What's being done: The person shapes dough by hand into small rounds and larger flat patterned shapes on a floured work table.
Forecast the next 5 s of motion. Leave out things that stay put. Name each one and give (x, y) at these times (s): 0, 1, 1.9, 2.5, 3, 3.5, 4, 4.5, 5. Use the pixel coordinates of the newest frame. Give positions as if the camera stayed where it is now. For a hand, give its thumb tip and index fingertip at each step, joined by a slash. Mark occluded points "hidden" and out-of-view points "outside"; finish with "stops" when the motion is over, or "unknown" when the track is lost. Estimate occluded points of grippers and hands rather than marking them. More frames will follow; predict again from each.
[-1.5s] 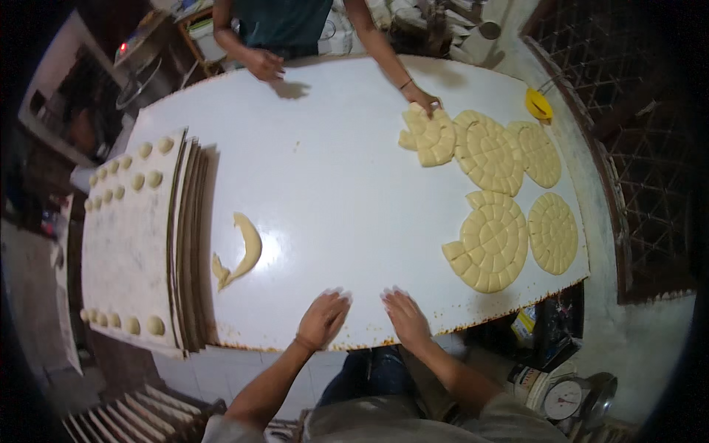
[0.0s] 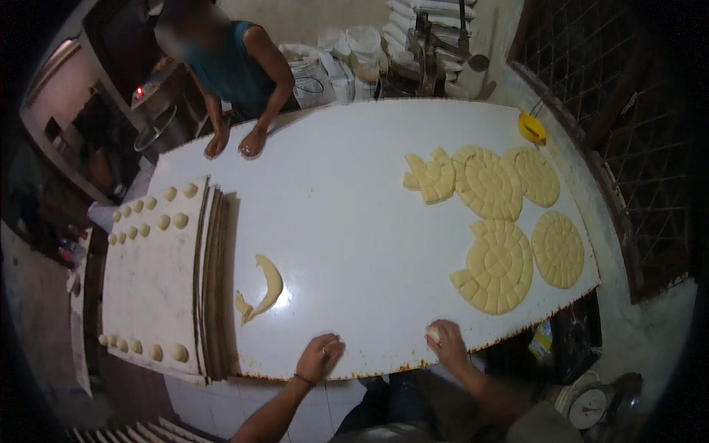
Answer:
small dough ball: (330, 348) (338, 342) (159, 314) stops
small dough ball: (433, 333) (429, 328) (195, 307) (176, 316) stops
small dough ball: hidden hidden hidden hidden hidden (394, 346) (351, 342) (341, 337) hidden
small dough ball: hidden hidden hidden hidden hidden (403, 341) (400, 335) (430, 320) hidden
left hand: (339, 350)/(339, 342) (345, 343)/(343, 337) (163, 319)/(157, 306) (241, 349)/(243, 339) (466, 289)/(450, 271) (394, 355)/(385, 347) (350, 348)/(346, 339) (343, 333)/(345, 321) (370, 329)/(373, 318)
right hand: (425, 340)/(428, 328) (423, 332)/(422, 324) (195, 320)/(193, 302) (390, 338)/(391, 326) (469, 324)/(459, 323) (404, 334)/(401, 327) (401, 340)/(395, 333) (422, 323)/(425, 307) (396, 327)/(397, 316)

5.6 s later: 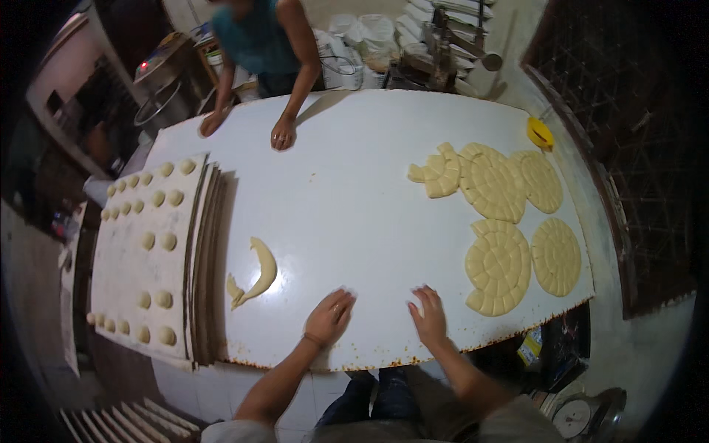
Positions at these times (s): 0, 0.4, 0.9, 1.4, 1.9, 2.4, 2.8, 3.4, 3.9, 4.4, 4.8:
small dough ball: hidden hidden (326, 342) (266, 333) (199, 315) (110, 294) stops
small dough ball: hidden hidden (424, 333) (414, 320) (403, 305) (153, 294) (124, 296) stops
small dough ball: hidden hidden hidden hidden hidden hidden hidden hidden (383, 343) (328, 350) (316, 339)
small dough ball: hidden hidden hidden hidden hidden hidden hidden hidden (409, 333) (428, 334) (425, 324)
left hand: (349, 317)/(351, 306) (354, 303)/(353, 294) (338, 341)/(338, 333) (338, 306)/(333, 304) (209, 319)/(202, 302) (117, 297)/(105, 287) (130, 362)/(132, 361) (274, 373)/(276, 367) (386, 335)/(381, 330) (331, 351)/(337, 341) (326, 339)/(329, 327)
right hand: (409, 306)/(413, 293) (395, 309)/(398, 294) (416, 331)/(416, 318) (404, 303)/(405, 290) (395, 314)/(393, 302) (147, 309)/(146, 288) (131, 304)/(125, 284) (482, 296)/(475, 301) (404, 335)/(416, 328) (421, 345)/(419, 325) (419, 327)/(419, 312)

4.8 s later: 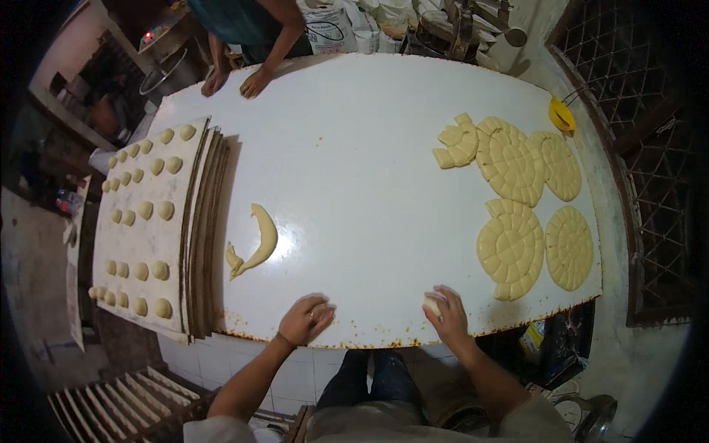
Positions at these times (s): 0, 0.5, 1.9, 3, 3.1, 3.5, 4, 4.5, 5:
small dough ball: (318, 313) hidden hidden (192, 276) (127, 256) (107, 255) stops
small dough ball: (432, 306) hidden hidden (428, 287) (382, 278) (152, 233) (119, 252) stops
small dough ball: (93, 292) (93, 292) (93, 292) (93, 292) (93, 292) (92, 290) (91, 288) (100, 307) (111, 328)
left hand: (328, 314)/(332, 302) (358, 291)/(361, 281) (338, 284)/(336, 276) (172, 286)/(174, 271) (116, 268)/(114, 261) (99, 263)/(93, 260) (99, 290)/(95, 286) (98, 250)/(103, 256) (100, 244)/(104, 251)
right hand: (426, 308)/(427, 293) (392, 292)/(396, 279) (401, 297)/(399, 285) (416, 294)/(419, 286) (354, 287)/(358, 278) (127, 256)/(125, 239) (108, 254)/(106, 235) (218, 241)/(230, 226) (215, 245)/(221, 228)

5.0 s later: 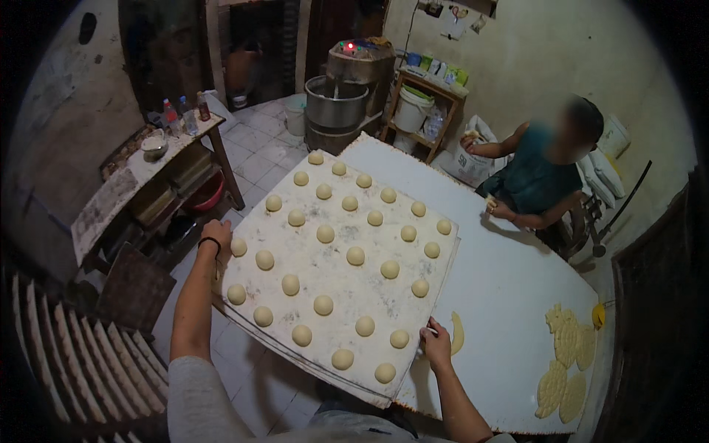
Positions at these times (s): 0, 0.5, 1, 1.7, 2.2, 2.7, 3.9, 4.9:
floured board: (336, 260) (336, 260) (336, 260) (336, 260) (336, 260) (336, 260) (336, 260) outside
small dough ball: (364, 326) (406, 343) (405, 402) outside outside (300, 425) (198, 433) outside
small dough ball: (400, 338) (436, 338) (427, 380) (367, 433) (362, 423) (289, 405) (172, 418) (166, 424)
small dough ball: (290, 285) (319, 345) outside outside outside outside outside outside
small dough ball: (322, 305) (361, 344) (375, 426) outside outside outside outside outside
small dough ball: (238, 246) (237, 327) outside outside outside outside outside hidden
small dough ball: (265, 259) (276, 327) outside outside outside outside outside hidden
small dough ball: (219, 342) (229, 376) outside outside outside outside hidden hidden
left hand: (223, 221)/(215, 228) (218, 298)/(225, 295) outside outside outside outside outside outside
right hand: (419, 329)/(422, 316) (448, 293)/(434, 295) (404, 293)/(390, 299) (337, 381)/(336, 375) (345, 363)/(346, 355) (256, 349)/(256, 346) (149, 399)/(154, 404) (174, 396)/(180, 397)

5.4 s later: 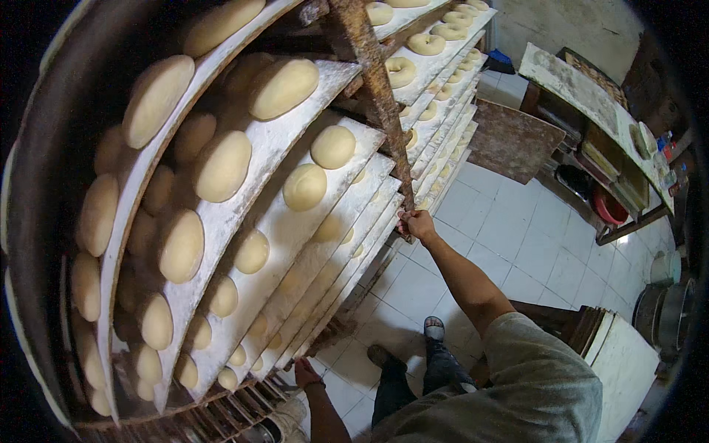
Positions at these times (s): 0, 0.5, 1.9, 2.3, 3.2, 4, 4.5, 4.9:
floured board: (352, 277) (365, 256) hidden hidden hidden hidden hidden hidden
left hand: (292, 360)/(297, 365) (356, 376)/(356, 374) outside outside outside outside outside outside
right hand: (392, 214)/(395, 220) (470, 339)/(471, 334) outside outside outside outside outside outside

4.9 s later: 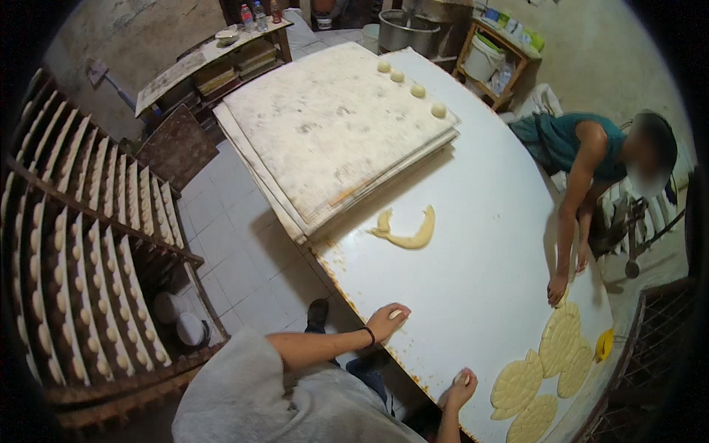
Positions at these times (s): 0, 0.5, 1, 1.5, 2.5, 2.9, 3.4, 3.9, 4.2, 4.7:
small dough ball: (395, 315) (273, 162) (286, 170) stops
small dough ball: (463, 378) (334, 207) (312, 193) stops
small dough ball: hidden hidden hidden hidden (410, 324) (404, 327) (395, 331) (433, 312) (428, 314) (418, 330)
small dough ball: hidden hidden hidden hidden (456, 378) (461, 365) (439, 387) (466, 363) (470, 366) (447, 377)
left hand: (400, 317)/(402, 314) (282, 175)/(281, 155) (245, 269)/(246, 273) (340, 348)/(339, 346) (414, 330)/(426, 323) (430, 327)/(438, 321) (405, 336)/(412, 334) (434, 326)/(439, 320) (426, 327)/(432, 321) (425, 333)/(428, 328)
right hand: (456, 371)/(459, 367) (325, 218)/(339, 200) (419, 336)/(432, 329) (495, 408)/(490, 414) (449, 374)/(460, 366) (453, 363)/(464, 356) (438, 378)/(446, 371) (460, 363)/(468, 358) (462, 364)/(468, 359) (448, 372)/(455, 365)

